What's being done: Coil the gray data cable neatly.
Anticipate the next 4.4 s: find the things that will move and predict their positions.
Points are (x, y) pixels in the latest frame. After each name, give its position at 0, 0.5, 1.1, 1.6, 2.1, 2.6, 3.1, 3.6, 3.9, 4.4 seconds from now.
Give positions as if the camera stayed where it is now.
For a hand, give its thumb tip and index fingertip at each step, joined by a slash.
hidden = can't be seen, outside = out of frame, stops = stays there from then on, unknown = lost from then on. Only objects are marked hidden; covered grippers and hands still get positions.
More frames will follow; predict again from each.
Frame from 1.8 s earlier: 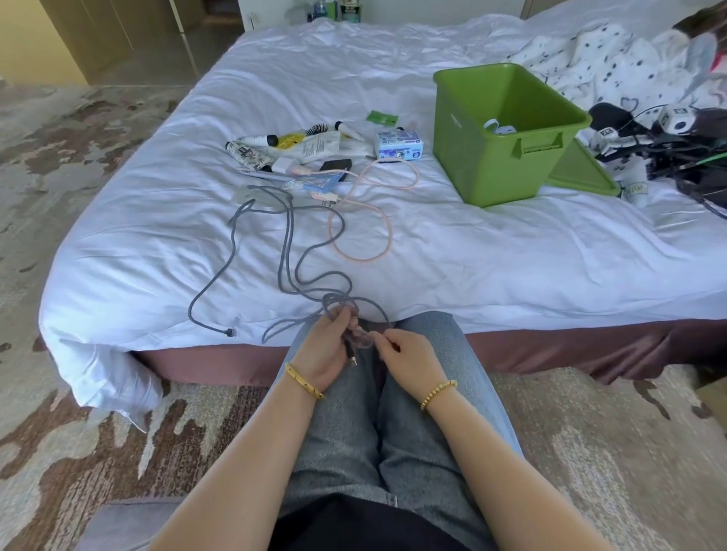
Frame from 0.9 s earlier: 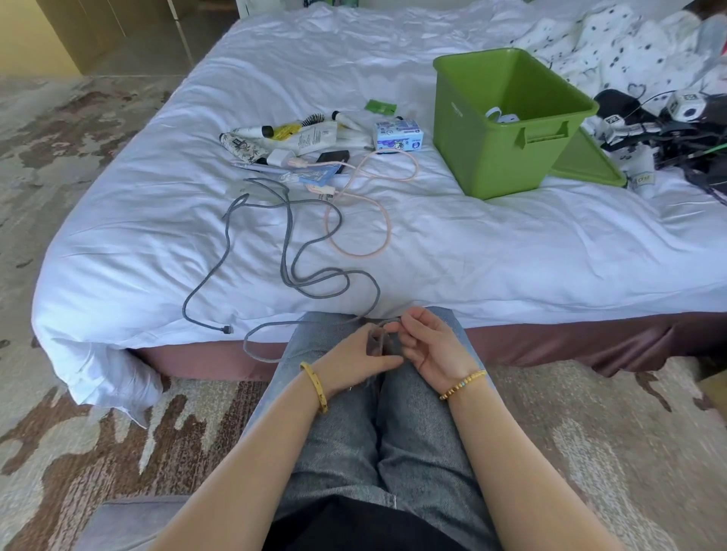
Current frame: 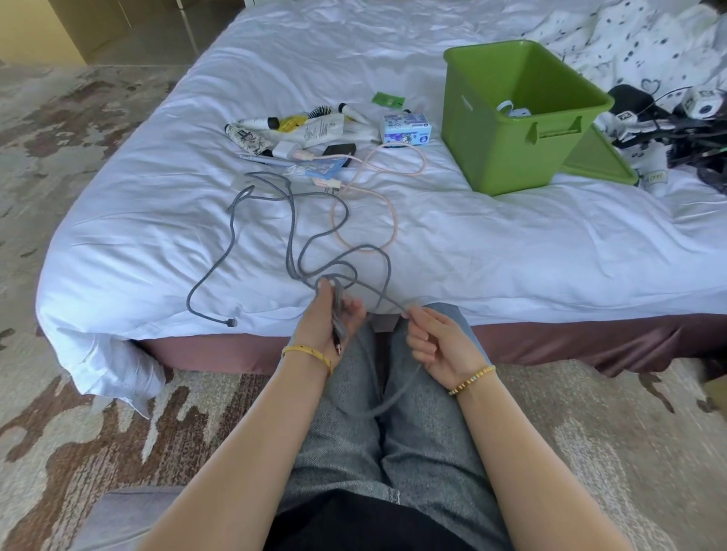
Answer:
gray data cable: (318, 276) (314, 280) (321, 290) (322, 292) (322, 292) (343, 299) (322, 295) (307, 278) (360, 309) (382, 329)
left hand: (327, 275)/(344, 291) (317, 281)/(340, 291) (360, 301)/(357, 319) (384, 352)/(376, 356) (368, 320)/(362, 343) (350, 292)/(371, 306) (318, 278)/(334, 270) (308, 277)/(321, 281) (387, 309)/(382, 322) (387, 342)/(392, 355)
right hand: (409, 310)/(402, 318) (361, 358)/(360, 380) (422, 312)/(411, 313) (416, 308)/(397, 306) (417, 305)/(414, 306) (386, 312)/(383, 325) (384, 319)/(375, 332) (418, 316)/(404, 336) (435, 296)/(429, 312) (397, 318)/(396, 315)

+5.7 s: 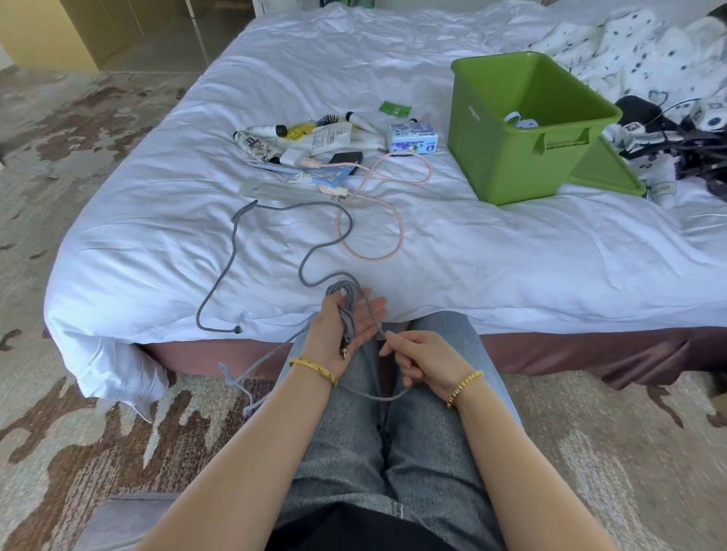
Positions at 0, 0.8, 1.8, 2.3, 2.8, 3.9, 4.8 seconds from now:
gray data cable: (346, 307) (330, 288) (380, 357) (390, 343) (360, 315) (373, 319) (360, 317)
left hand: (345, 291)/(373, 292) (324, 274)/(341, 303) (389, 347)/(391, 374) (393, 333)/(387, 351) (357, 295)/(367, 305) (369, 327)/(371, 334) (353, 294)/(368, 315)
right hand: (383, 334)/(381, 354) (417, 316)/(408, 325) (394, 341)/(384, 332) (399, 329)/(394, 326) (410, 316)/(403, 333) (427, 316)/(423, 309) (403, 327)/(398, 336)

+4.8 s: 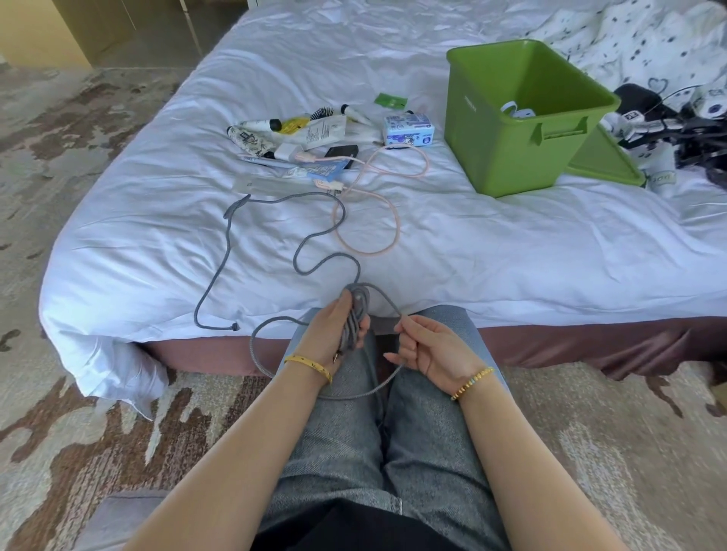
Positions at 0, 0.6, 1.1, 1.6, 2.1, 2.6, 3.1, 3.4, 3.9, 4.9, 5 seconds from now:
gray data cable: (356, 312) (336, 294) (343, 302) (383, 334) (381, 336) (381, 334) (336, 318) (348, 305) (334, 290) (347, 273) (348, 261)
left hand: (348, 289)/(364, 309) (321, 269)/(341, 279) (337, 286)/(350, 301) (402, 347)/(392, 347) (380, 339)/(374, 351) (384, 327)/(384, 344) (338, 295)/(355, 304) (342, 280)/(367, 284) (320, 268)/(341, 278) (334, 245)/(362, 255) (328, 235)/(358, 239)
right hand: (399, 321)/(394, 331) (374, 345)/(377, 366) (384, 342)/(381, 361) (410, 312)/(403, 330) (387, 341)/(380, 330) (410, 314)/(403, 322) (390, 323)/(384, 336) (368, 354)/(365, 357) (423, 301)/(412, 299) (399, 315)/(402, 300) (394, 320)/(391, 292)

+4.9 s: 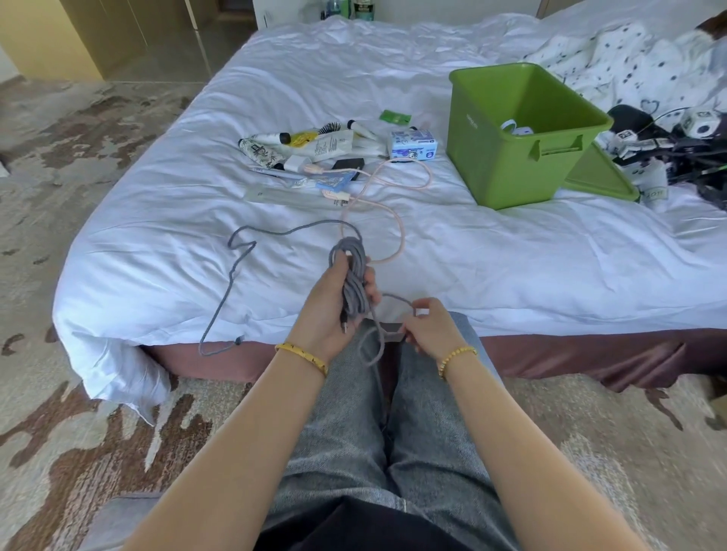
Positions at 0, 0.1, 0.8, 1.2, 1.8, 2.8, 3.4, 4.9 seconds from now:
gray data cable: (354, 278) (355, 267) (341, 257) (354, 275) (391, 326) (368, 340) (344, 293) (376, 332)
left hand: (343, 251)/(370, 261) (338, 242)/(366, 246) (327, 238)/(337, 239) (351, 265)/(353, 275) (394, 331)/(388, 343) (377, 327)/(372, 347) (332, 271)/(348, 281) (390, 309)/(398, 310)
right hand: (404, 320)/(406, 305) (399, 325)/(396, 298) (400, 270)/(404, 313) (433, 266)/(438, 303) (405, 281)/(404, 300) (418, 302)/(418, 308) (369, 325)/(367, 352) (396, 286)/(391, 285)

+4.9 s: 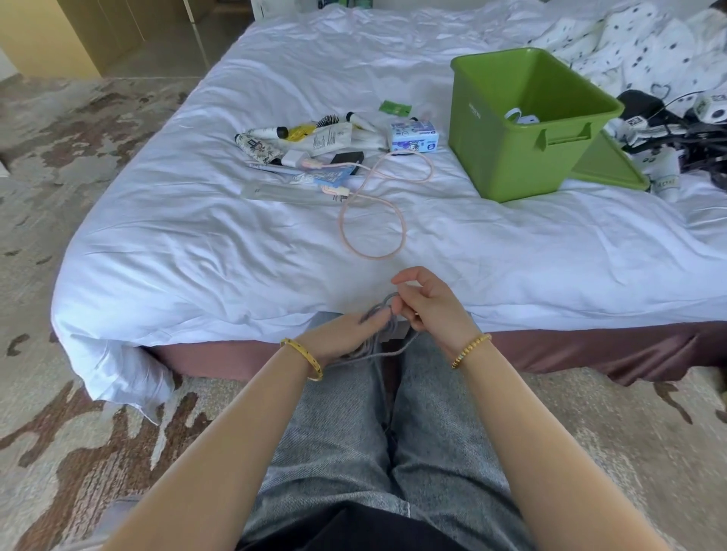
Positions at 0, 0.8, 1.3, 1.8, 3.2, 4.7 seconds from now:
gray data cable: (377, 332) (379, 339) (365, 305) (363, 307) (350, 291) (367, 311)
left hand: (391, 308)/(399, 309) (390, 327)/(399, 330) (362, 294)/(357, 321) (360, 285)/(374, 293) (338, 274)/(344, 291) (362, 293)/(377, 299)
right hand: (398, 285)/(392, 284) (387, 327)/(379, 322) (394, 330)/(393, 335) (407, 287)/(409, 301) (425, 304)/(417, 299) (427, 299)/(417, 303)

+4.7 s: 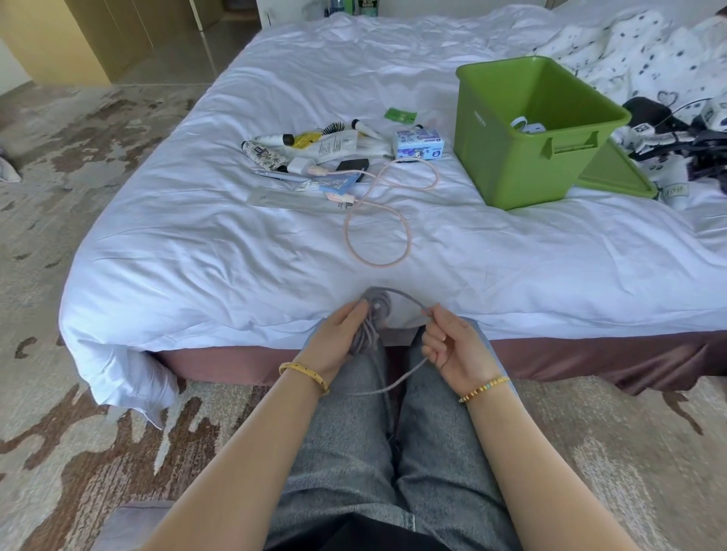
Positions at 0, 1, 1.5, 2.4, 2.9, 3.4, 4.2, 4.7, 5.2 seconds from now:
gray data cable: (371, 319) (337, 288) (397, 337) (388, 344) (356, 313) (352, 309) (382, 322) (405, 349) (397, 351)
left hand: (367, 301)/(382, 308) (327, 278)/(331, 284) (398, 327)/(399, 319) (386, 321)/(395, 336) (344, 298)/(362, 299) (337, 293)/(349, 299) (378, 308)/(374, 307) (401, 352)/(398, 357) (403, 348)/(395, 354)
right hand: (432, 308)/(422, 312) (400, 337)/(385, 340) (437, 315)/(438, 314) (431, 321)/(418, 325) (401, 330)/(396, 358) (382, 356)/(372, 374) (431, 318)/(434, 318) (427, 325)/(429, 313) (409, 335)/(407, 328)

